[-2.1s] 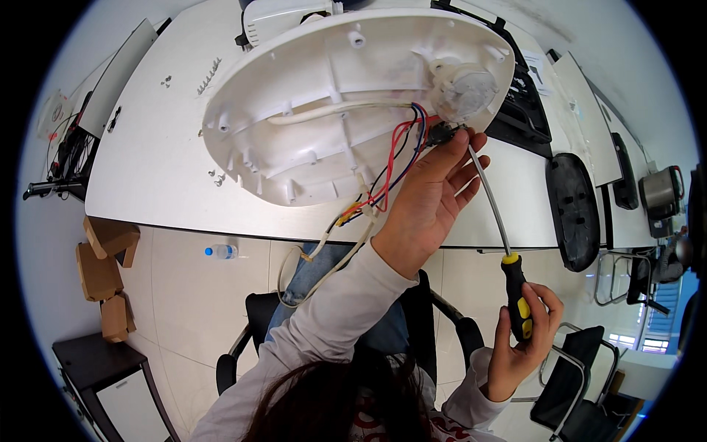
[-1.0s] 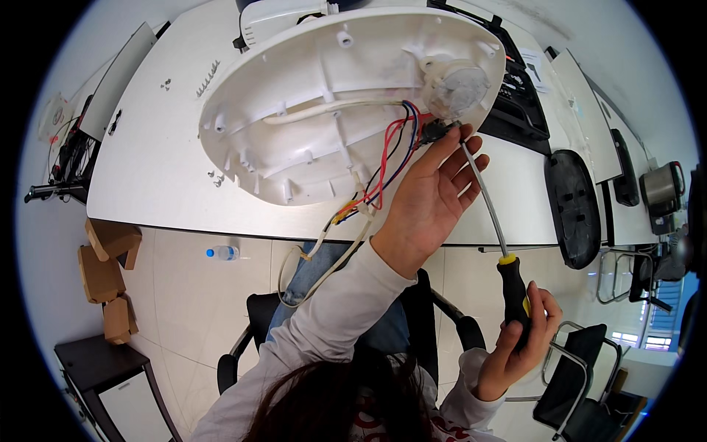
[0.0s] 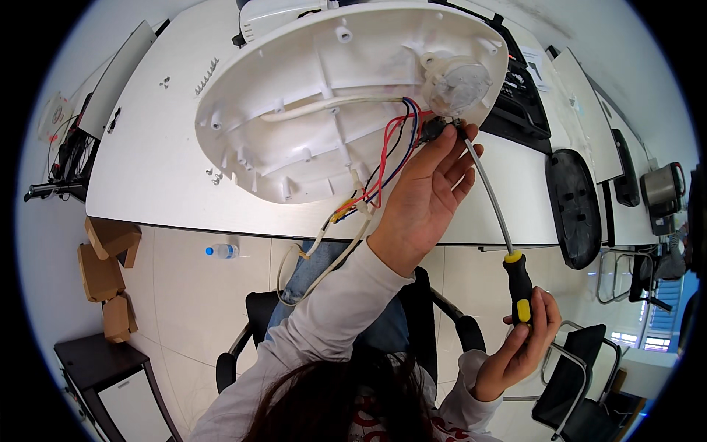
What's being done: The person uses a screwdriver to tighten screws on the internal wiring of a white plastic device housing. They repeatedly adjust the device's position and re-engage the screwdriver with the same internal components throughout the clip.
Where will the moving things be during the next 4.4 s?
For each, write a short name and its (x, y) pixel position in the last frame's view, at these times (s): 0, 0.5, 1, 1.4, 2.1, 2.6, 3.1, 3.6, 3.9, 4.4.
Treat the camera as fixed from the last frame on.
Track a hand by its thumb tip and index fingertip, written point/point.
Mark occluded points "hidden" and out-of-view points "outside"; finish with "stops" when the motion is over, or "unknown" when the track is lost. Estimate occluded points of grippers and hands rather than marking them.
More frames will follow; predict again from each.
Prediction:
black and yellow screwdriver: (513, 257) (511, 259) (512, 262) (549, 294) (533, 226) (518, 200) (524, 143) stops
small silver screw: hidden hidden hidden hidden (181, 200) (200, 103) (199, 104) (190, 103) (185, 103) (176, 102)
left hand: (444, 131)/(459, 126) (442, 133)/(459, 130) (445, 133)/(462, 134) (476, 183)/(481, 185) (177, 208)/(173, 203) (190, 110)/(192, 105) (190, 111)/(190, 110) (183, 109)/(178, 110) (180, 114)/(175, 112) (171, 109)/(173, 104)
right hand: (528, 326)/(533, 292) (525, 327)/(530, 293) (526, 329)/(530, 295) (562, 344)/(566, 318) (532, 285)/(524, 252) (522, 260)/(514, 231) (531, 191)/(516, 166) stops

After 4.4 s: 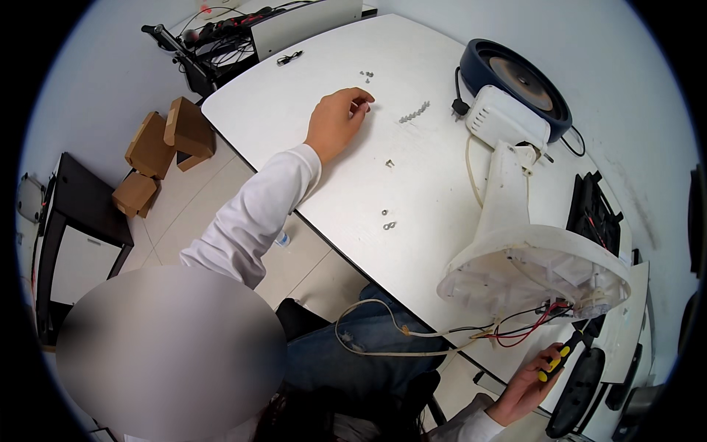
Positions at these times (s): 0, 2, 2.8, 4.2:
black and yellow screwdriver: (579, 334) (577, 336) (570, 423) (491, 395)
small silver screw: (369, 104) (407, 155) (431, 173) hidden
left hand: (363, 108)/(367, 104) (396, 154)/(405, 145) (372, 150)/(398, 130) (517, 343)/(530, 298)
right hand: (563, 370)/(565, 344) (562, 371)/(564, 346) (529, 441)/outside (468, 420)/(485, 416)

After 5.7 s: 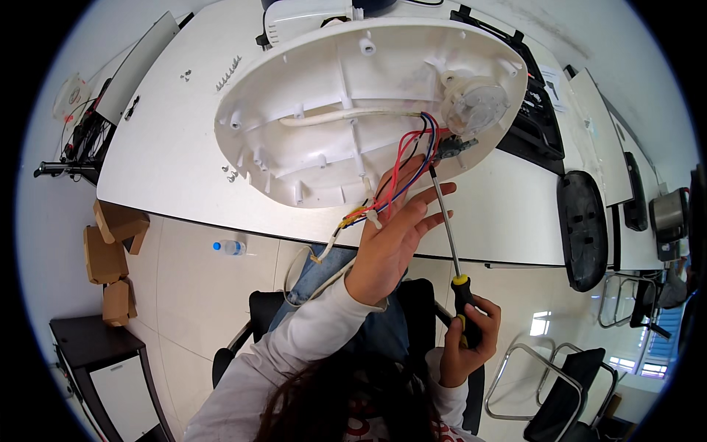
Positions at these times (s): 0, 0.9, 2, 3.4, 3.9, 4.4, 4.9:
left hand: (424, 204)/(422, 152) (424, 201)/(418, 154) (431, 195)/(432, 165) (461, 202)/(473, 223) (461, 196)/(472, 219) (462, 204)/(464, 225) (465, 203)/(463, 225)
right hand: (454, 321)/(467, 308) (472, 325)/(467, 298) (465, 317)/(478, 293) (452, 333)/(487, 314) (473, 329)/(480, 306) (459, 336)/(480, 319) (469, 339)/(476, 313)

